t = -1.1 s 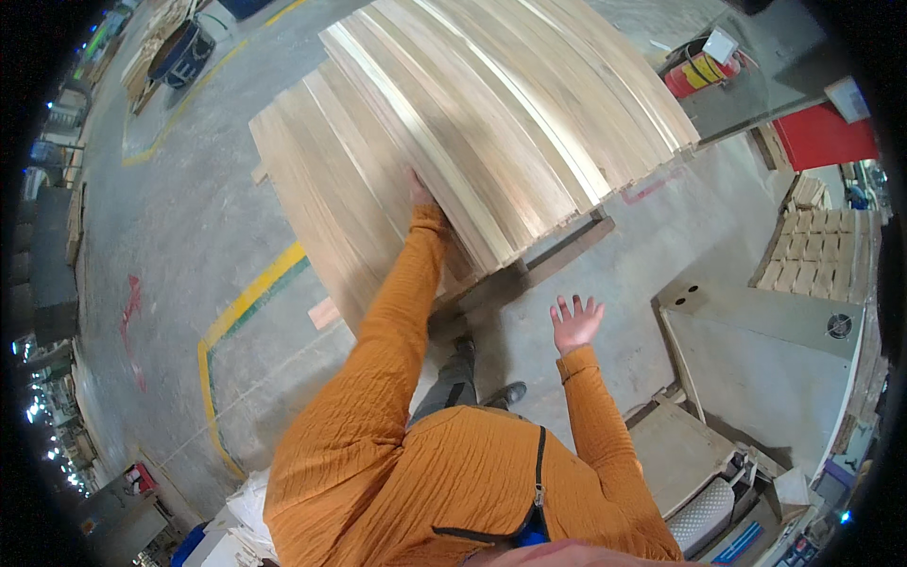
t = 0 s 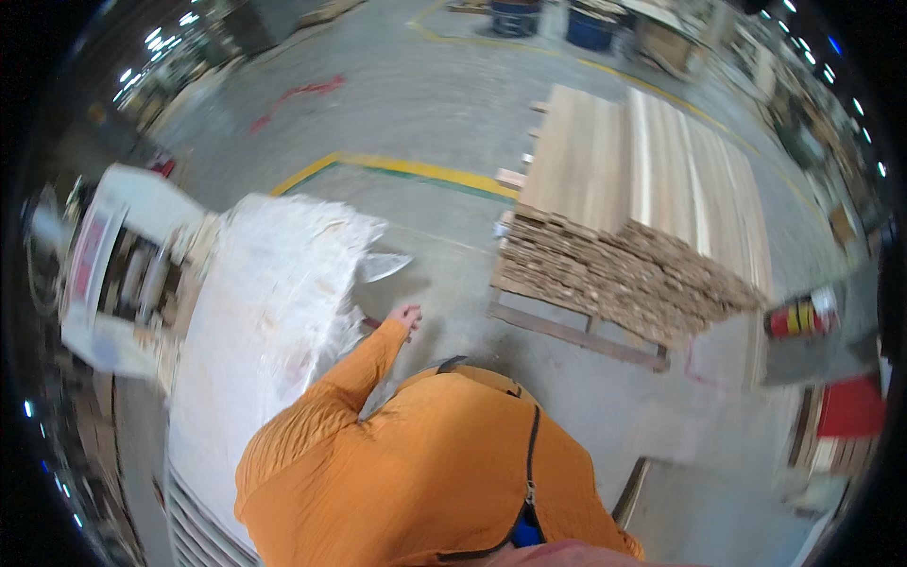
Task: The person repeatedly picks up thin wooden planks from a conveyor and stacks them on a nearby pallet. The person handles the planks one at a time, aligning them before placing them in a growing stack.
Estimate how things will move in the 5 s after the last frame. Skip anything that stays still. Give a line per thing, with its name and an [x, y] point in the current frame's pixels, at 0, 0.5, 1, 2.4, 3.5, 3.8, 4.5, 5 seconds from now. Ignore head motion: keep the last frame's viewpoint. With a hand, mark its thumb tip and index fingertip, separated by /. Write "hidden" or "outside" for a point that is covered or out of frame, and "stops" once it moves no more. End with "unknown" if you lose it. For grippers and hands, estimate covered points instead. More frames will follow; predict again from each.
long thin wooden plank: hidden hidden hidden [124, 318] [124, 318] [127, 318] [136, 346] [191, 364]
left hand: [421, 308]/[422, 303] [326, 314]/[325, 308] [276, 370]/[283, 371] [274, 370]/[284, 373] [173, 331]/[186, 330] [180, 305]/[182, 314] [203, 319]/[203, 329] [296, 348]/[296, 351]
right hand: [539, 422]/[543, 426] [524, 388]/[529, 386] [410, 373]/[417, 365] [445, 367]/[452, 360] [408, 352]/[415, 345] [418, 361]/[425, 357] [409, 354]/[413, 349] [364, 348]/[368, 359]

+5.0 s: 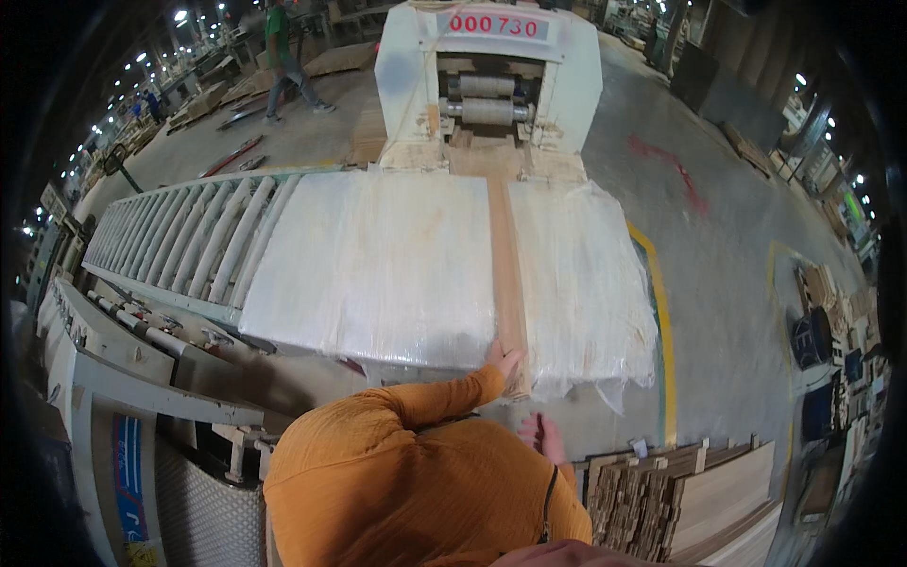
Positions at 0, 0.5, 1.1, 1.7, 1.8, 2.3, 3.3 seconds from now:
long thin wooden plank: [506, 269] [514, 332] [528, 317] [575, 269] [599, 266] [593, 285] [593, 297]
left hand: [524, 348]/[514, 340] [504, 394]/[515, 388] [523, 391]/[532, 405] [562, 381]/[558, 383] [569, 364]/[566, 369] [501, 345]/[508, 352] [480, 234]/[491, 241]
right hand: [543, 415]/[528, 417] [517, 413]/[513, 421] [517, 418]/[535, 401] [547, 414]/[561, 413] [562, 402]/[575, 405] [566, 408]/[582, 405] [563, 421]/[576, 423]

